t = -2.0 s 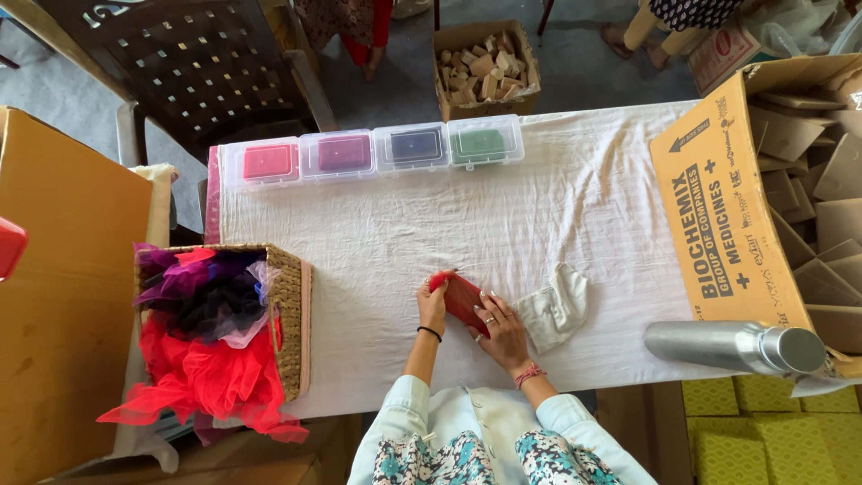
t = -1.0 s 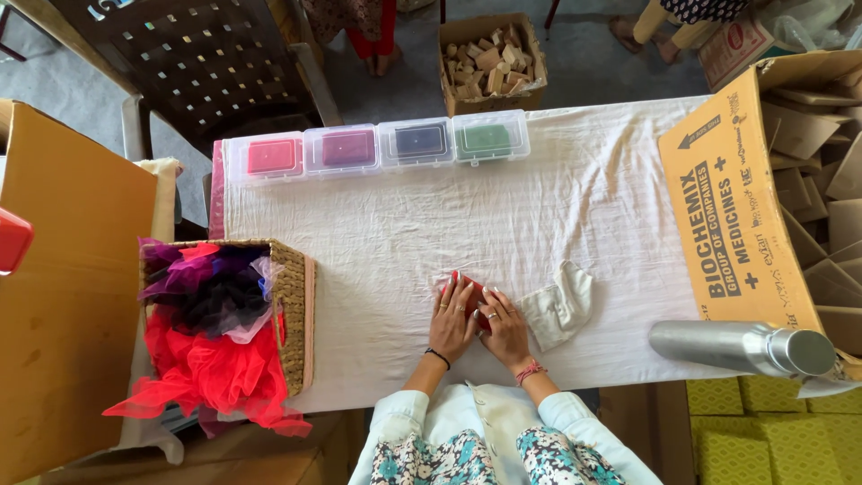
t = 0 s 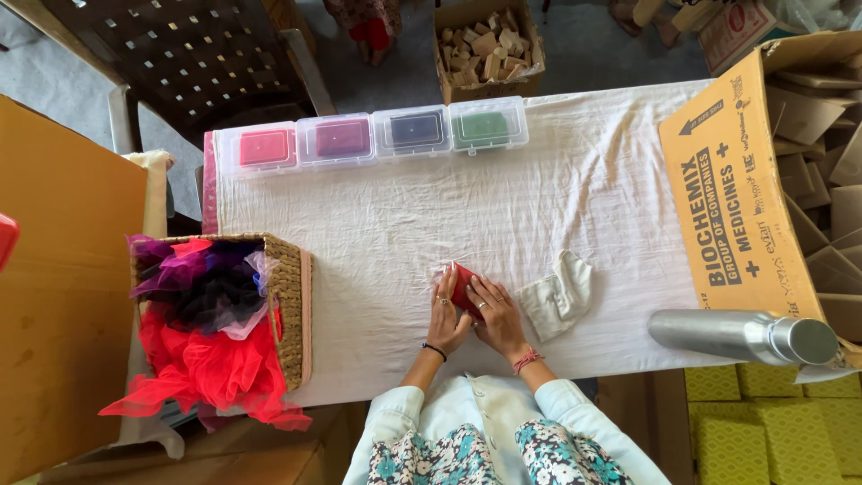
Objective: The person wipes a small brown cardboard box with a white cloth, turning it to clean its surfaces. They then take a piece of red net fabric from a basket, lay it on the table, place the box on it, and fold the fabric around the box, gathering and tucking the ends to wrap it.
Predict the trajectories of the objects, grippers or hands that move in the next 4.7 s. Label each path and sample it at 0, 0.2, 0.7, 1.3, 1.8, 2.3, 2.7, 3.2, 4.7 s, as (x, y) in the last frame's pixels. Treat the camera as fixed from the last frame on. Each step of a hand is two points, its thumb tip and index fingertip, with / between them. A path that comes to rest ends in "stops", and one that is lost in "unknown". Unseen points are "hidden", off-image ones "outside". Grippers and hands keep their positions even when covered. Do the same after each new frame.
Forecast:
left hand: (466, 315)/(451, 271) (456, 308)/(445, 268) (447, 289)/(444, 261) (451, 283)/(459, 281) (465, 304)/(470, 283) (471, 313)/(472, 287) (474, 315)/(466, 291) (445, 300)/(428, 287) (466, 296)/(456, 288)

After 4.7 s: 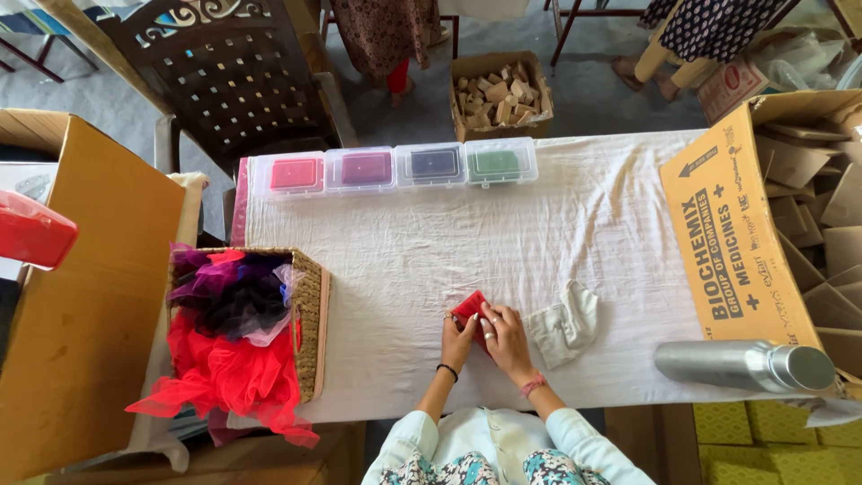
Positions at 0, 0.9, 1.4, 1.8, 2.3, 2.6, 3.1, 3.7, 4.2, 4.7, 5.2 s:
small brown cardboard box: (475, 321) (472, 318) (468, 313) (470, 311) (473, 309) (479, 294) (467, 301) (468, 303) (460, 308) stops
left hand: (476, 314)/(466, 307) (469, 312)/(470, 310) (462, 306)/(464, 307) (462, 307)/(463, 307) (467, 298)/(472, 296) (467, 284)/(471, 281) (464, 290)/(459, 288) (460, 296)/(463, 292) (456, 298)/(454, 295) (465, 305)/(457, 301) (465, 306)/(454, 298)
right hand: (485, 323)/(483, 303) (483, 322)/(476, 306) (473, 329)/(469, 308) (473, 329)/(472, 310) (491, 311)/(486, 306) (514, 282)/(495, 279) (490, 302)/(490, 299) (496, 298)/(490, 297) (486, 315)/(483, 309) (483, 323)/(473, 300) (474, 323)/(473, 291)

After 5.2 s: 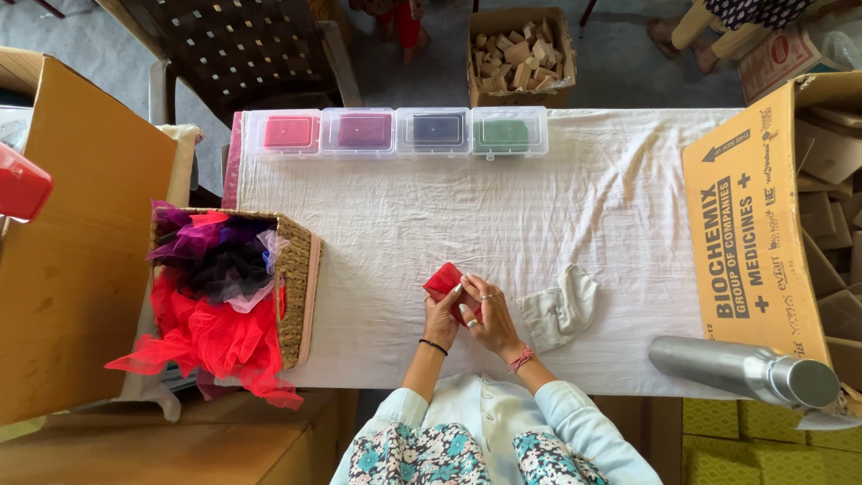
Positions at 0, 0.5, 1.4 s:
right hand: (462, 307)/(464, 275) (461, 320)/(454, 282) (460, 330)/(459, 317)

